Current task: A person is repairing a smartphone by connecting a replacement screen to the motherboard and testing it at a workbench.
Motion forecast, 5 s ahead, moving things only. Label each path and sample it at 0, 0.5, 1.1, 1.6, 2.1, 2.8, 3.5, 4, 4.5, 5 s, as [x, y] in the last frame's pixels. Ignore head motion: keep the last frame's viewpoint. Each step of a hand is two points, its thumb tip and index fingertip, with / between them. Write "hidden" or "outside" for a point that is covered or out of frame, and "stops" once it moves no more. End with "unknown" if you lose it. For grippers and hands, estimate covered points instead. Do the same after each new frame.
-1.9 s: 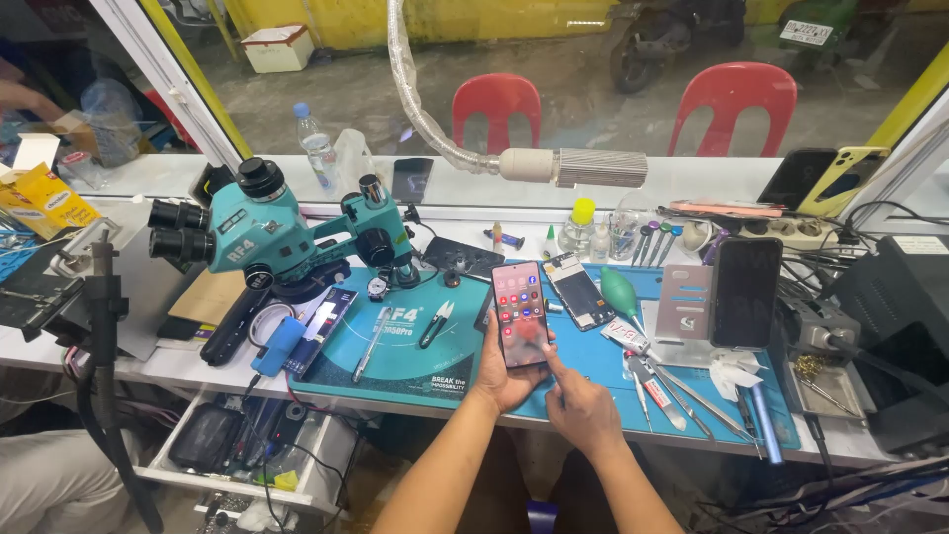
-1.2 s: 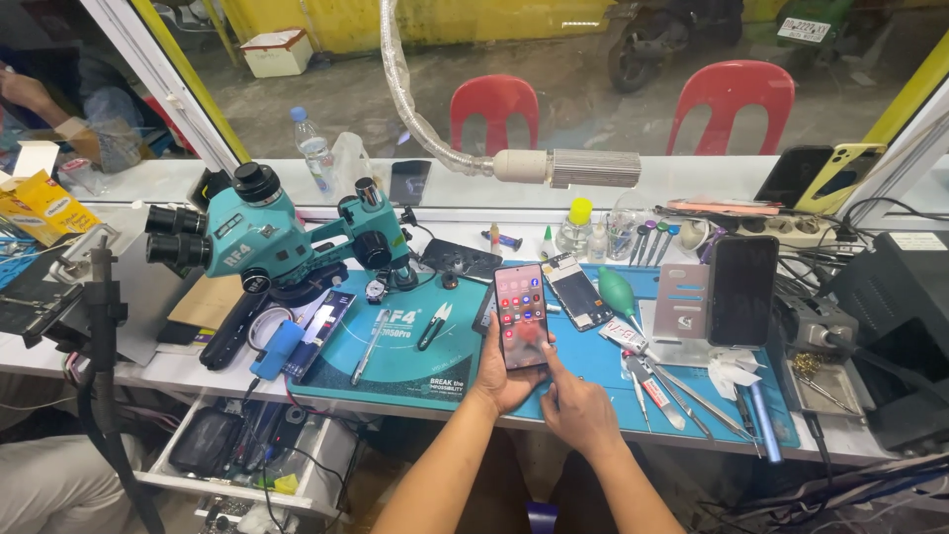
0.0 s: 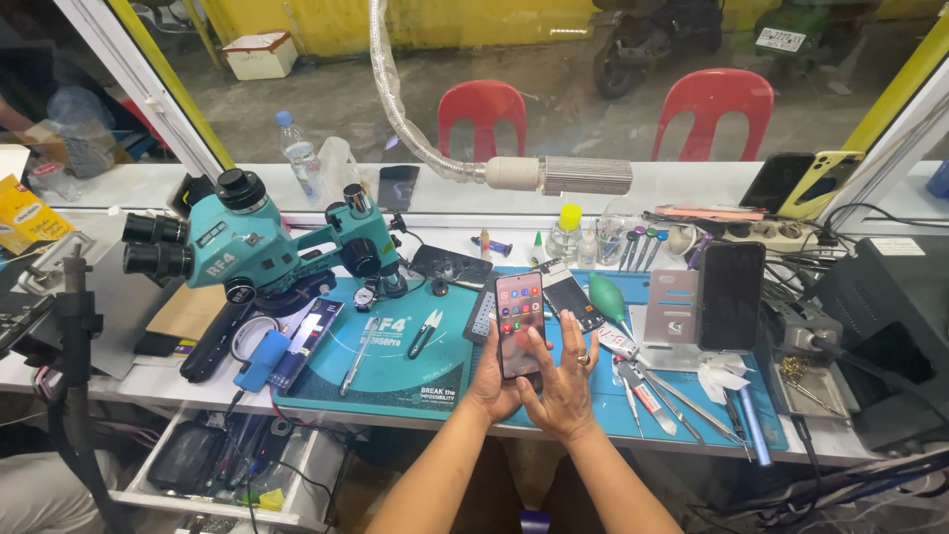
right hand: [519, 378]/[528, 330] [527, 383]/[538, 341] [527, 377]/[543, 333] [527, 377]/[543, 333] [527, 378]/[542, 334] [528, 375]/[545, 330] [529, 383]/[540, 336] [520, 386]/[523, 344] [519, 387]/[523, 344] [513, 391]/[512, 350]

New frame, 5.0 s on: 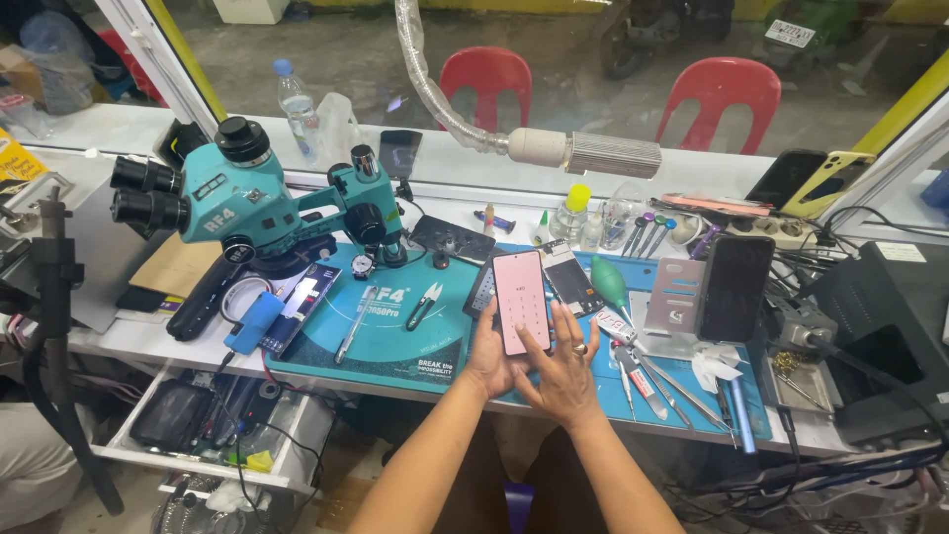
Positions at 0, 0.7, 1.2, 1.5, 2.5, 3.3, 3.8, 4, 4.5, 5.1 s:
right hand: [514, 367]/[516, 327] [529, 352]/[547, 311] [530, 355]/[538, 322] [532, 358]/[534, 333] [526, 356]/[543, 312] [529, 352]/[546, 311] [530, 355]/[542, 317] [530, 357]/[536, 325] [532, 354]/[544, 318] [535, 350]/[550, 315]

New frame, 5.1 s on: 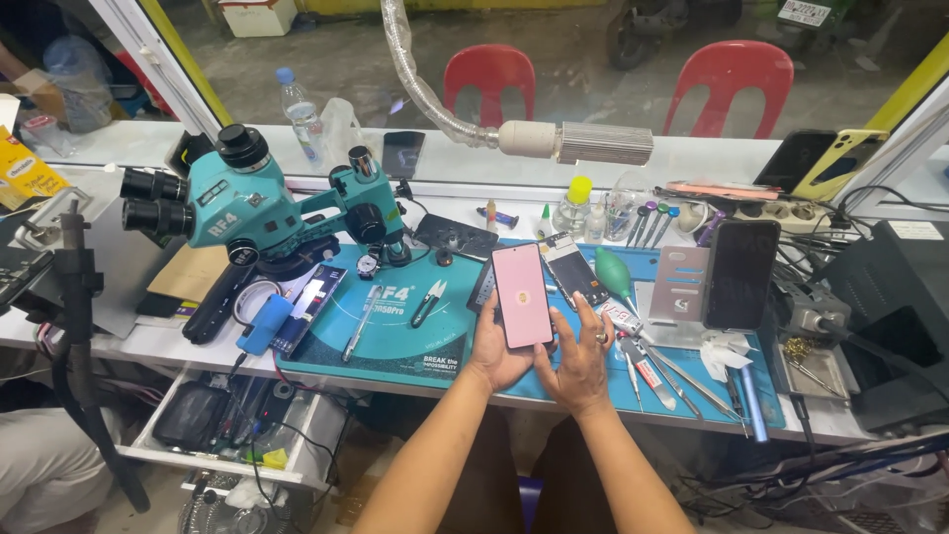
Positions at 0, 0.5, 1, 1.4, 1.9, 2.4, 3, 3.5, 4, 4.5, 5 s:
smartphone with lit screen: [522, 295] [524, 296] [524, 297] [524, 297] [528, 300] [539, 306] [518, 295] [511, 292] stops
right hand: [537, 345]/[550, 309] [537, 343]/[551, 308] [539, 342]/[554, 307] [539, 340]/[554, 303] [531, 346]/[541, 306] [532, 348]/[552, 303] [534, 357]/[545, 313] [523, 365]/[514, 345] [524, 365]/[507, 344] [527, 359]/[514, 340] [521, 361]/[517, 352]

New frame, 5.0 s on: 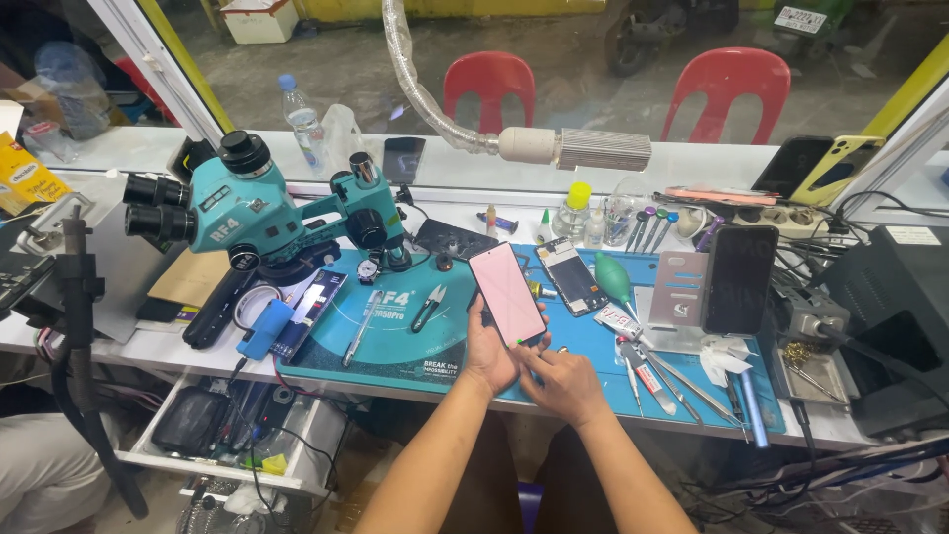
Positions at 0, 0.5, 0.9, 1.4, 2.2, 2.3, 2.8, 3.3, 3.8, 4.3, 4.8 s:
smartphone with lit screen: [507, 295] [503, 295] [505, 295] [506, 296] [504, 296] [504, 295] [503, 295] [504, 297] [505, 298] [522, 300] [540, 309]
left hand: [480, 292]/[533, 298] [476, 294]/[528, 295] [478, 293]/[531, 297] [478, 293]/[530, 296] [477, 294]/[530, 298] [476, 295]/[531, 299] [474, 295]/[529, 297] [476, 295]/[530, 297] [477, 295]/[529, 298] [497, 300]/[537, 297] [512, 301]/[556, 302]
right hand: [523, 365]/[518, 356] [530, 358]/[524, 337] [518, 370]/[508, 356] [519, 369]/[509, 356] [518, 363]/[513, 344] [518, 364]/[509, 344] [545, 343]/[544, 329] [544, 344]/[545, 330] [540, 350]/[541, 335] [542, 343]/[547, 315] [549, 342]/[561, 305]

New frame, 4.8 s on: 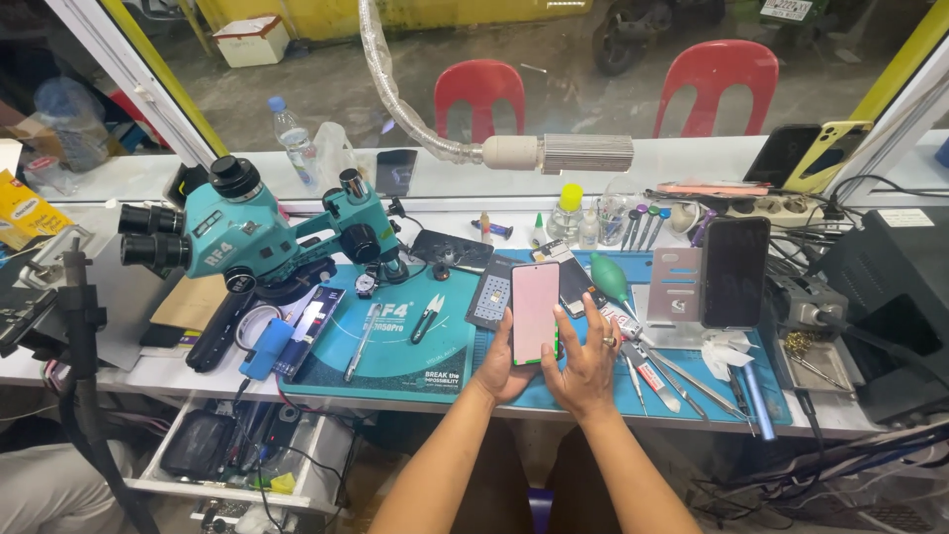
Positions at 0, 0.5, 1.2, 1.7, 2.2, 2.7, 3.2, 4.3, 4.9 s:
left hand: [506, 307]/[551, 306] [510, 309]/[551, 308] [511, 308]/[552, 307] [509, 307]/[544, 299] [498, 310]/[559, 300] [463, 314]/[547, 305] [465, 310]/[547, 304] [478, 308]/[556, 316] [476, 307]/[552, 309]
right hand: [545, 346]/[555, 308] [557, 313]/[565, 277] [533, 317]/[539, 282] [519, 316]/[521, 281] [514, 346]/[510, 317] [509, 375]/[501, 348] [514, 384]/[504, 364] [565, 304]/[568, 282] [553, 321]/[556, 296]

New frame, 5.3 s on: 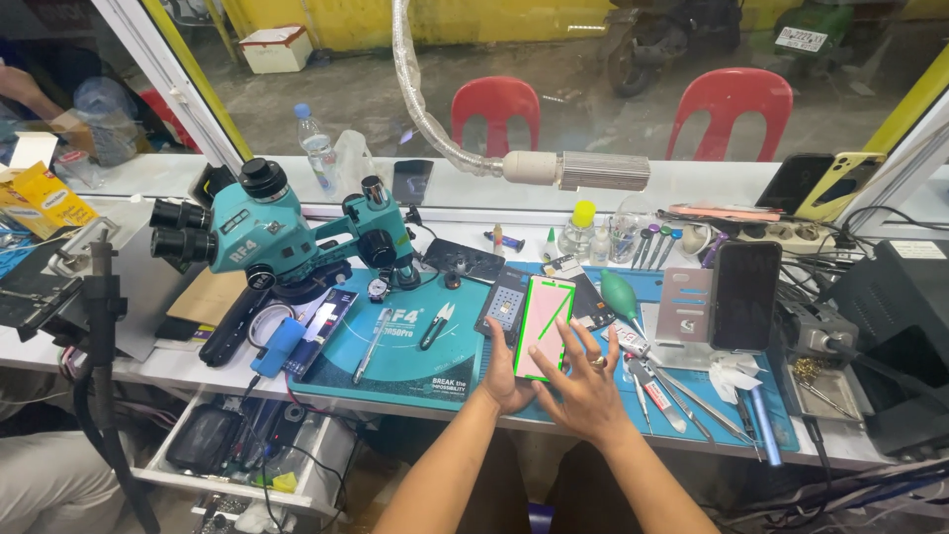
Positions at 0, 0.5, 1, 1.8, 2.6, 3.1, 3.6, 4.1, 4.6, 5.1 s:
smartphone with lit screen: [544, 328] [544, 327] [544, 328] [545, 331] [551, 336] [555, 337] stops
left hand: [485, 318]/[560, 316] [480, 317]/[559, 319] [481, 318]/[566, 324] [487, 316]/[562, 323] [520, 314]/[571, 320] [528, 319]/[572, 328] [531, 321]/[574, 326] stops
right hand: [534, 382]/[528, 353] [521, 397]/[514, 370] [532, 378]/[527, 355] [542, 370]/[537, 346] [548, 346]/[543, 322] [548, 331]/[547, 304] [545, 327]/[547, 297] [548, 325]/[551, 296] [550, 340]/[552, 310] [556, 322]/[560, 293]

